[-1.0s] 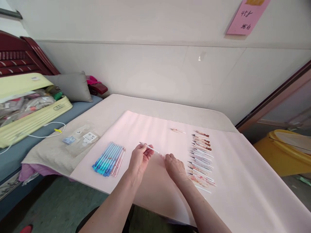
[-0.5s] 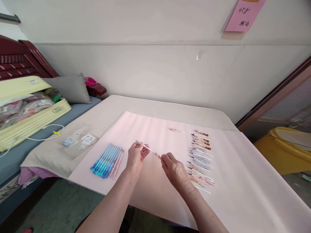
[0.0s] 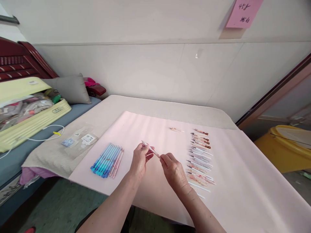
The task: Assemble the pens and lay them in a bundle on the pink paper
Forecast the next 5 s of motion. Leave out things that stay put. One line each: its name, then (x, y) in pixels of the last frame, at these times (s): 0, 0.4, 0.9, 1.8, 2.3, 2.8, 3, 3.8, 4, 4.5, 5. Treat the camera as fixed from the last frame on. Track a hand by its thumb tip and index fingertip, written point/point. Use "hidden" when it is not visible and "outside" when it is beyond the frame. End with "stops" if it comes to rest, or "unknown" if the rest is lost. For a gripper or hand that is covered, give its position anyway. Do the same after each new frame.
white and pink patterned pen: (153, 151) (154, 151) (152, 153) (152, 153) (154, 151) (152, 153) (153, 152) (155, 157) (156, 157) (145, 162) (149, 153)
left hand: (150, 144)/(150, 146) (150, 144)/(151, 146) (149, 144)/(148, 148) (150, 145)/(148, 145) (150, 144)/(148, 141) (150, 144)/(149, 142) (150, 144)/(149, 140) (150, 145)/(147, 140) (151, 144)/(148, 138) (141, 142)/(134, 137) (150, 144)/(151, 147)
right hand: (163, 159)/(160, 161) (164, 157)/(161, 158) (161, 159)/(159, 161) (160, 159)/(157, 161) (160, 158)/(159, 164) (159, 160)/(158, 165) (159, 159)/(158, 165) (160, 160)/(159, 165) (159, 163)/(157, 165) (148, 163)/(148, 170) (152, 163)/(153, 165)

